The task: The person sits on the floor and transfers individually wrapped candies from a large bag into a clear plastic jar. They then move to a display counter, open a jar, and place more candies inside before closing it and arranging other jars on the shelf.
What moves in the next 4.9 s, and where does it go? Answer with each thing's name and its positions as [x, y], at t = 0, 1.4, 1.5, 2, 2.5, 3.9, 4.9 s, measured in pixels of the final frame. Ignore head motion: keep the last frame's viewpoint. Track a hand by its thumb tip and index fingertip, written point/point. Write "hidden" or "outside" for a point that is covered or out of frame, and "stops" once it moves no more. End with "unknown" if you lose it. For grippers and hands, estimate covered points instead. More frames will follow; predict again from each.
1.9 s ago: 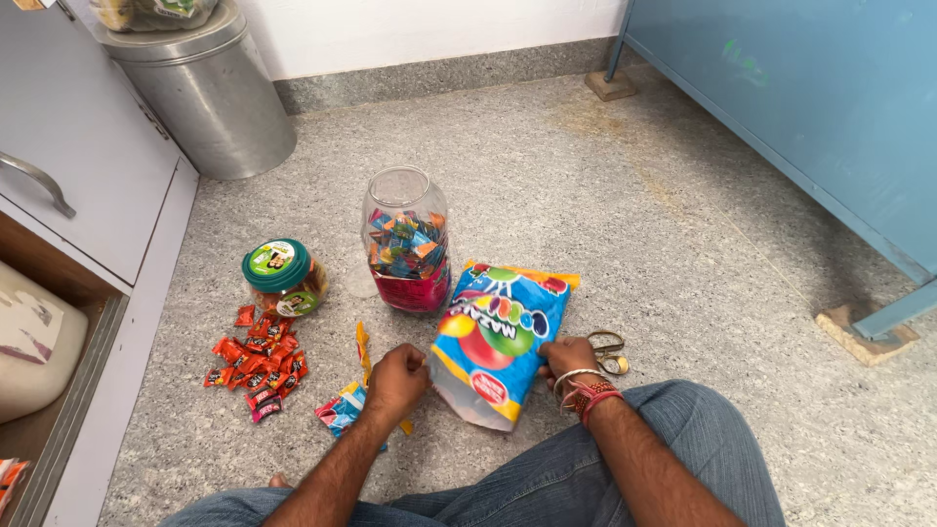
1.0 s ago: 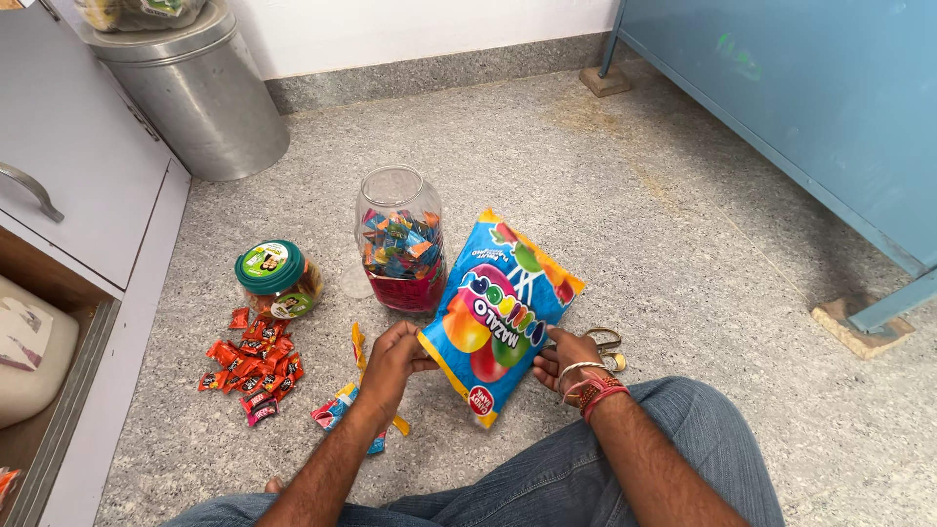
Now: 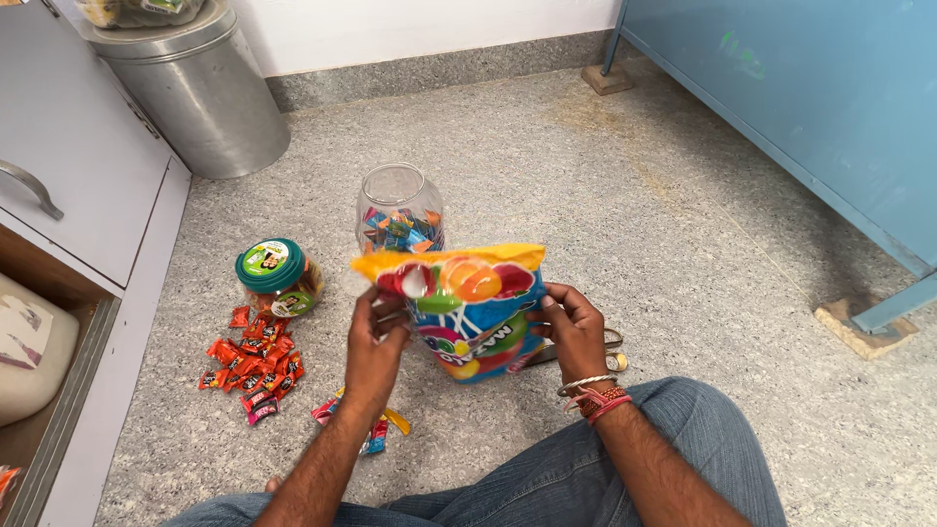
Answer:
blue lollipop bag: [468, 310] [459, 333] [458, 333] [472, 325] [472, 317] [479, 310] [451, 328]
left hand: [402, 324]/[384, 284] [411, 309]/[421, 295] [409, 308]/[416, 291] [333, 288]/[352, 314] [364, 302]/[358, 287] [381, 304]/[385, 310] [359, 297]/[329, 271]
right hand: [547, 299]/[537, 289] [500, 325]/[501, 304] [508, 320]/[509, 307] [593, 277]/[582, 280] [579, 280]/[571, 279] [609, 275]/[593, 274] [561, 307]/[561, 298]

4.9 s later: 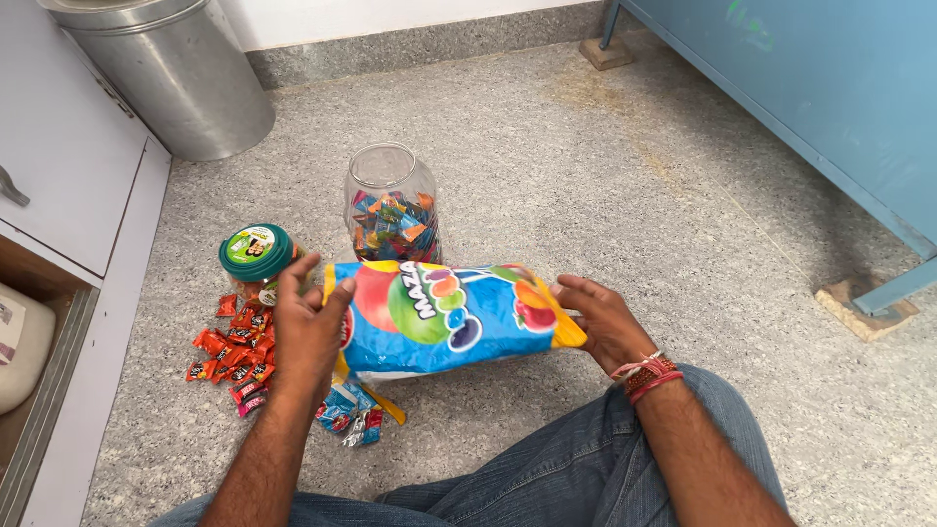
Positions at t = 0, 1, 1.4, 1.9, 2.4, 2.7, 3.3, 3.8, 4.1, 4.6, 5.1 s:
blue lollipop bag: [445, 315] [478, 310] [494, 309] [525, 304] [510, 293] [468, 302] [465, 317] [461, 296] [464, 285] [461, 275] [461, 333]
left hand: [349, 284]/[317, 257] [396, 336]/[394, 282] [419, 336]/[428, 324] [450, 353]/[450, 350] [408, 300]/[403, 275] [406, 305]/[407, 293] [390, 289]/[387, 270] [383, 287]/[371, 283] [386, 295]/[384, 273] [389, 300]/[383, 267] [360, 275]/[351, 278]
right hand: [558, 292]/[558, 283] [605, 284]/[606, 276] [608, 257]/[589, 268] [560, 287]/[551, 282] [584, 286]/[560, 269] [541, 294]/[533, 286] [549, 289]/[557, 265] [535, 299]/[527, 277] [546, 285]/[539, 258] [547, 290]/[546, 254] [559, 268]/[558, 283]

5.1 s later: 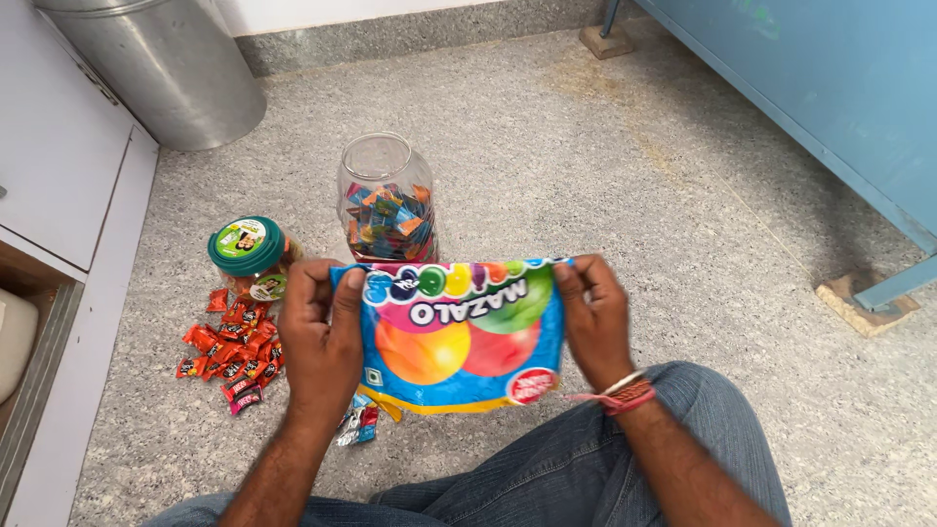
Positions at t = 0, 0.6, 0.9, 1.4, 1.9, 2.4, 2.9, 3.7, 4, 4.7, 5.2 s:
blue lollipop bag: [460, 331] [463, 307] [473, 299] [476, 295] [478, 296] [469, 305] [479, 291] [464, 329] [468, 355] [464, 336] [460, 315]
left hand: [357, 272]/[347, 275] [393, 295]/[363, 291] [402, 298]/[383, 310] [414, 309]/[404, 325] [406, 318]/[402, 310] [404, 322]/[403, 296] [421, 301]/[412, 283] [428, 319]/[432, 310] [411, 323]/[415, 320] [427, 322]/[420, 314] [435, 323]/[427, 284]
right hand: [559, 265]/[558, 280] [533, 290]/[528, 280] [541, 283]/[537, 273] [543, 280]/[538, 271] [549, 280]/[556, 268] [470, 368]/[481, 298] [522, 291]/[517, 280] [500, 319]/[493, 307] [509, 324]/[502, 316] [522, 317]/[505, 309] [497, 314]/[507, 303]

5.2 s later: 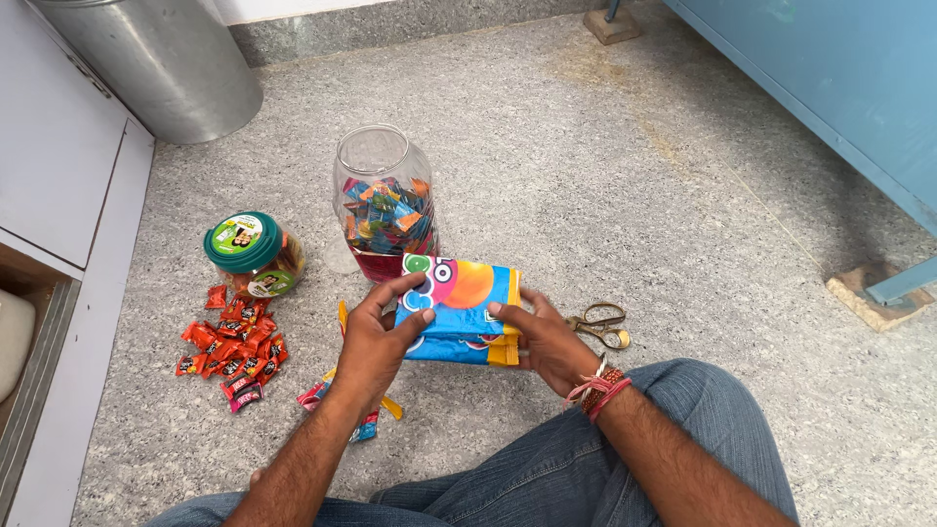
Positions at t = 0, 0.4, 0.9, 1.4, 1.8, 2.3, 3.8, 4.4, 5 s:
blue lollipop bag: [458, 309] [454, 306] [453, 302] [457, 319] [471, 347] [474, 348] [444, 333] [450, 311] [454, 304]
left hand: [432, 317]/[424, 277] [427, 309]/[415, 292] [429, 320]/[436, 320] [404, 296]/[412, 318] [427, 306]/[435, 323] [411, 306]/[424, 292] [406, 302]/[413, 322] [420, 309]/[424, 312] [426, 322]/[425, 317]
right hand: [496, 308]/[506, 295] [491, 318]/[486, 317] [497, 317]/[491, 317] [496, 326]/[497, 335] [500, 301]/[499, 309] [506, 301]/[499, 312] [494, 308]/[490, 319] [480, 327]/[468, 325] [490, 324]/[486, 324]

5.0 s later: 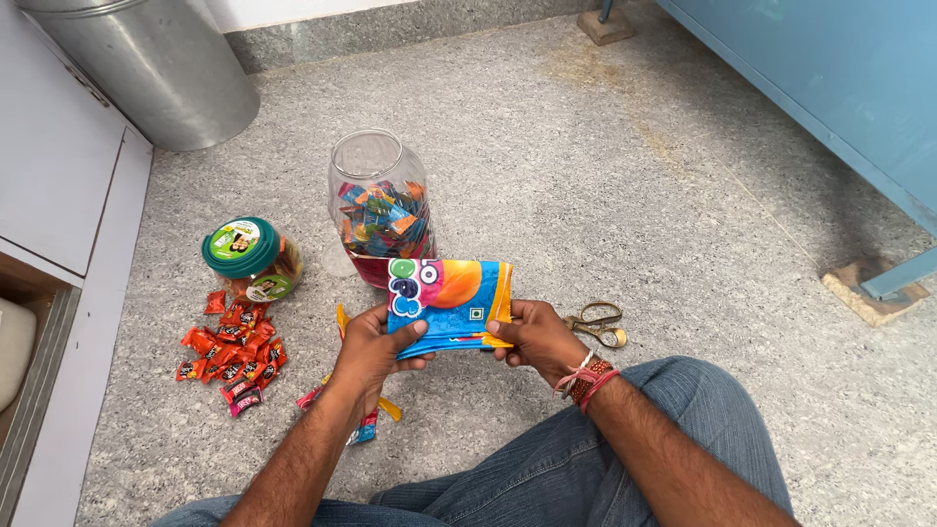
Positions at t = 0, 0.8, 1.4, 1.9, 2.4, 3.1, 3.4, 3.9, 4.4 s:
blue lollipop bag: [449, 305] [517, 270] [534, 242] stops
bunch of wrapper scraps: [362, 423] [362, 423] [362, 423] [362, 423] [347, 404] [392, 381] [400, 372] [410, 373] [438, 331]
left hand: [424, 324]/[423, 319] [436, 324]/[413, 305] [407, 319]/[381, 297] [377, 345]/[353, 322] [330, 434]/[319, 356] [376, 411]/[375, 352] [391, 402]/[388, 350] [404, 393]/[389, 354] [418, 364]/[394, 311]
right hand: [488, 325]/[484, 325] [555, 282]/[548, 283] [524, 290]/[531, 265] [490, 297]/[500, 264] [429, 387]/[419, 350] [421, 411]/[405, 394] [411, 404]/[410, 333] [429, 385]/[427, 366] [450, 332]/[445, 324]

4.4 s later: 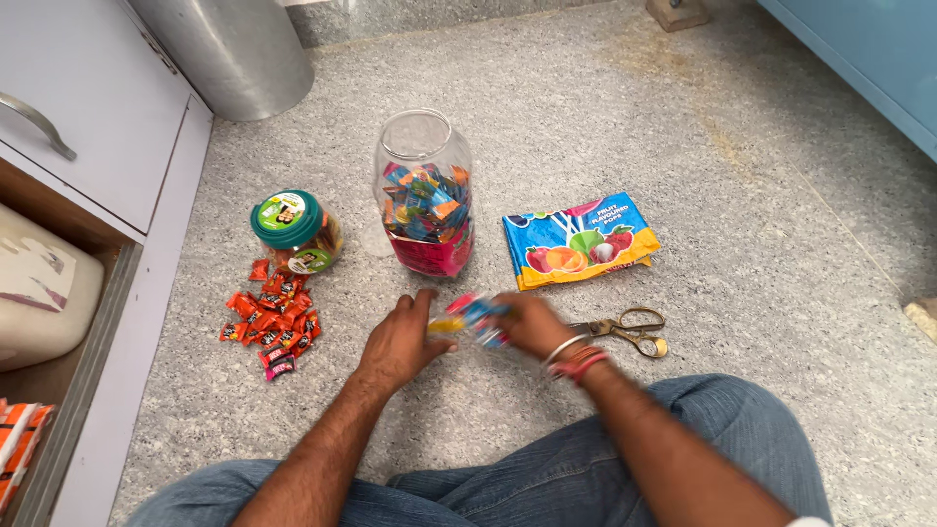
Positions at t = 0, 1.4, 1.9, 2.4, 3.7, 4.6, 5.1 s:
bunch of wrapper scraps: [476, 319] [584, 220] [597, 215] stops
clear plastic candy jar: [425, 196] [425, 196] [425, 196] [425, 196] [427, 183] [460, 281] [446, 287]
translucent plastic jar lid: hidden hidden hidden hidden [533, 225] [482, 209] [455, 215]
left hand: [452, 349]/[433, 294] [455, 337]/[434, 299] [433, 326]/[414, 290] [401, 291]/[390, 277] [442, 202]/[348, 166] [476, 315]/[410, 224] [481, 305]/[419, 214]
right hand: [486, 320]/[481, 311] [611, 247]/[611, 248] [550, 258]/[552, 247] [514, 303]/[521, 263] [507, 240]/[547, 201] [463, 259]/[468, 167] [487, 253]/[424, 200]

